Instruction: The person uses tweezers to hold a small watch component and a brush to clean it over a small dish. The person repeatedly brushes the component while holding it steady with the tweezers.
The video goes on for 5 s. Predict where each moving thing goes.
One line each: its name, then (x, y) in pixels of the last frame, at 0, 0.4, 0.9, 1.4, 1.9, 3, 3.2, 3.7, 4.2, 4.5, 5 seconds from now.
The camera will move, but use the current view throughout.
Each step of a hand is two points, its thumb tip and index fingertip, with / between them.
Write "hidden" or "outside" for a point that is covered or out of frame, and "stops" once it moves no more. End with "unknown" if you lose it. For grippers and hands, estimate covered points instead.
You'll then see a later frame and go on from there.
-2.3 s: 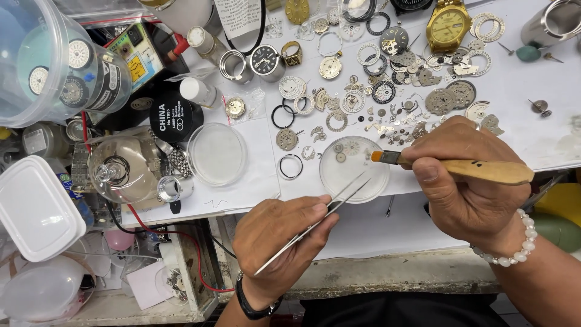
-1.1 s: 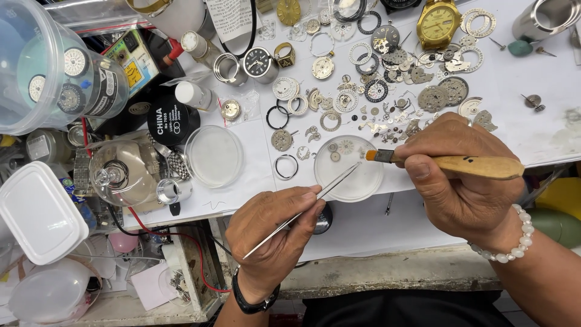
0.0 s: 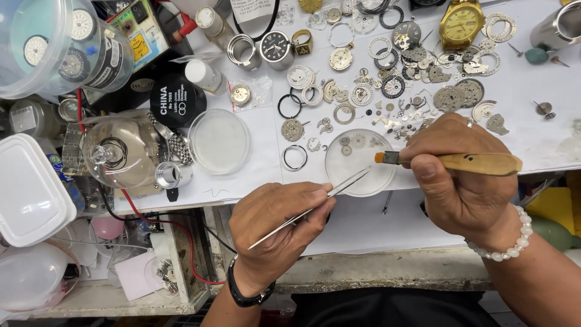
metal tweezers: (310, 209) (311, 209) (313, 207) (312, 207) (313, 208) (313, 183) (307, 184) (311, 180) (308, 200) (311, 200) (318, 183)
wooden-handled brush: (448, 162) (454, 161) (450, 162) (429, 163) (425, 168) (518, 150) (492, 163) (485, 163) (426, 171) (438, 164) (513, 153)
left hand: (332, 200)/(323, 196) (333, 201)/(322, 196) (334, 197)/(328, 193) (333, 196)/(326, 194) (333, 197)/(329, 194) (334, 177)/(323, 169) (328, 179)/(316, 171) (330, 171)/(322, 166) (330, 190)/(323, 190) (332, 190)/(324, 190) (342, 175)/(331, 167)
right hand: (422, 158)/(409, 151) (428, 155)/(414, 151) (423, 158)/(411, 153) (403, 161)/(398, 163) (395, 166)/(394, 163) (494, 141)/(473, 134) (460, 157)/(450, 142) (452, 157)/(448, 144) (402, 171)/(397, 164) (411, 162)/(408, 156) (487, 140)/(470, 138)

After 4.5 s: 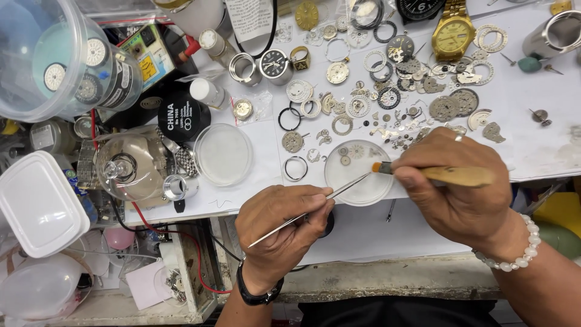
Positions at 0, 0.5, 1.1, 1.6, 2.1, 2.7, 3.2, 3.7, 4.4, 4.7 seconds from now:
metal tweezers: (310, 210) (315, 194) (317, 199) (321, 206) (335, 209) (330, 226) (331, 214) (329, 215) (343, 223) (334, 232)
wooden-handled brush: (432, 173) (506, 161) (482, 170) (482, 171) (481, 171) (482, 170) (483, 172) (483, 172) (482, 171) (478, 173)
left hand: (329, 200)/(322, 201) (339, 185)/(327, 178) (336, 188)/(326, 187) (330, 198)/(333, 196) (340, 198)/(347, 199) (347, 220)/(340, 219) (346, 206)/(339, 206) (343, 207)/(336, 207) (350, 213)/(352, 217) (341, 221)/(342, 223)
right hand: (406, 171)/(403, 165) (479, 149)/(464, 146) (456, 162)/(443, 156) (456, 162)/(441, 154) (451, 161)/(439, 152) (453, 160)/(440, 151) (455, 162)/(441, 151) (453, 162)/(440, 152) (452, 163)/(439, 152) (449, 163)/(437, 155)

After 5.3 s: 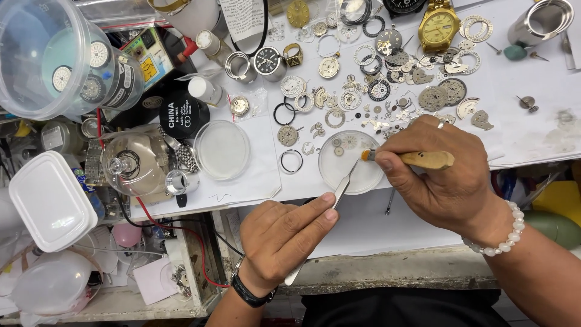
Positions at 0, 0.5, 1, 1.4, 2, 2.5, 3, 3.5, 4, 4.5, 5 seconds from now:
metal tweezers: (323, 222) (329, 223) (329, 226) (331, 227) (333, 228) (309, 200) (312, 186) (316, 187) (356, 147) (319, 159) (275, 179)
wooden-handled brush: (409, 158) (408, 157) (412, 148) (412, 148) (402, 154) (418, 165) (410, 169) (461, 151) (540, 130) (528, 134) (417, 159)
left hand: (325, 211)/(332, 213) (330, 214)/(336, 215) (335, 216)/(337, 219) (335, 217)/(339, 219) (337, 218)/(343, 219) (332, 192)/(325, 184) (332, 179)/(325, 187) (339, 179)/(335, 185) (384, 140)/(382, 144) (350, 155)/(337, 140) (292, 178)/(280, 166)
right hand: (385, 156)/(385, 155) (385, 156)/(383, 154) (384, 153)/(379, 150) (388, 153)/(378, 154) (384, 155)/(376, 155) (392, 166)/(390, 162) (383, 169)/(384, 162) (436, 144)/(431, 145) (521, 114)/(490, 118) (507, 122)/(478, 122) (387, 159)/(389, 145)

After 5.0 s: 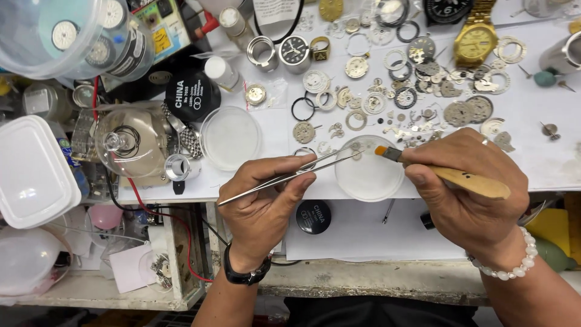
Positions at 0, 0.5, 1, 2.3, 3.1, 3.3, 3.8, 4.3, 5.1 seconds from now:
metal tweezers: (290, 176) (277, 180) (274, 185) (318, 190) (320, 188) (320, 189) (311, 196) (311, 198) (357, 191)
wooden-handled brush: (442, 172) (436, 175) (415, 176) (480, 158) (478, 159) (480, 159) (415, 164) (427, 162) (530, 151)
left hand: (309, 176)/(297, 163) (302, 178)/(286, 166) (300, 180)/(286, 169) (340, 187)/(329, 177) (342, 183)/(333, 175) (340, 182)/(332, 176) (336, 190)/(326, 186) (335, 191)/(325, 188) (381, 185)/(375, 179)
right hand: (411, 168)/(412, 154) (406, 169)/(405, 159) (389, 170)/(389, 167) (453, 149)/(439, 144) (451, 149)/(438, 144) (451, 149)/(438, 144) (392, 165)/(389, 162) (395, 164)/(397, 163) (538, 142)/(497, 139)

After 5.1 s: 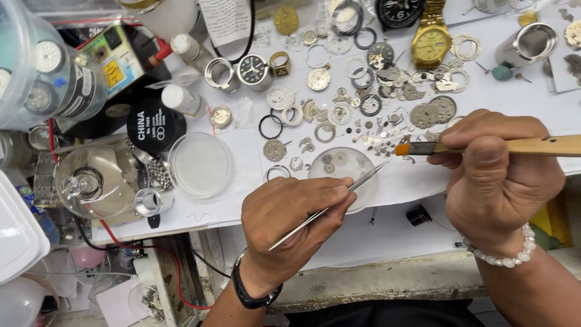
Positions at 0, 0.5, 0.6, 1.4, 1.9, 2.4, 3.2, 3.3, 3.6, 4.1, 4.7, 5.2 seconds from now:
metal tweezers: (327, 207) (338, 195) (334, 199) (273, 220) (272, 219) (245, 222) (251, 206) (257, 209) (271, 214) (285, 209) (286, 208) (276, 211)
wooden-handled brush: (490, 147) (511, 149) (510, 150) (456, 164) (457, 165) (371, 191) (387, 192) (403, 177) (422, 169) (452, 168) (448, 170) (378, 176)
left hand: (352, 196)/(342, 193) (362, 186)/(356, 182) (358, 190)/(349, 185) (294, 210)/(281, 207) (292, 210)/(282, 207) (266, 213)/(247, 211) (281, 197)/(264, 189) (288, 202)/(267, 193) (298, 207)/(280, 197) (312, 205)/(298, 196) (311, 203)/(299, 195) (303, 206)/(291, 199)
right hand: (495, 140)/(460, 136) (495, 141)/(461, 139) (499, 141)/(462, 140) (459, 165)/(434, 154) (456, 164)/(433, 155) (340, 199)/(338, 183) (366, 198)/(357, 193) (379, 183)/(374, 176) (391, 172)/(382, 164) (433, 165)/(418, 156) (421, 165)/(410, 159) (349, 179)/(355, 172)

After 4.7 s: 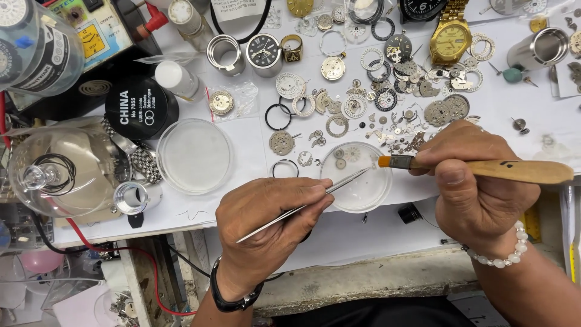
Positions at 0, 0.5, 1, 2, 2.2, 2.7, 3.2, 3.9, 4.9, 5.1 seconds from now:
metal tweezers: (304, 205) (293, 209) (292, 209) (332, 260) (304, 228) (303, 222) (304, 222) (305, 222) (321, 215) (321, 215)
wooden-handled brush: (475, 168) (404, 173) (404, 163) (464, 176) (452, 170) (449, 172) (443, 169) (485, 158) (479, 160) (479, 160)
tiny watch component: (373, 166) hidden hidden hidden hidden (369, 174) (370, 175) hidden (384, 168) (385, 169)
left hand: (330, 200)/(321, 192) (322, 204)/(312, 196) (322, 207)/(311, 197) (340, 244)/(350, 234) (331, 220)/(320, 212) (324, 214)/(315, 209) (325, 213)/(316, 208) (329, 211)/(318, 206) (343, 204)/(335, 200) (342, 204)/(335, 201)
right hand: (448, 163)/(431, 156) (374, 175)/(375, 168) (375, 169)/(378, 162) (437, 172)/(419, 163) (423, 168)/(413, 160) (419, 170)/(410, 165) (410, 171)/(401, 161) (451, 156)/(435, 150) (447, 157)/(429, 153) (446, 157)/(427, 153)

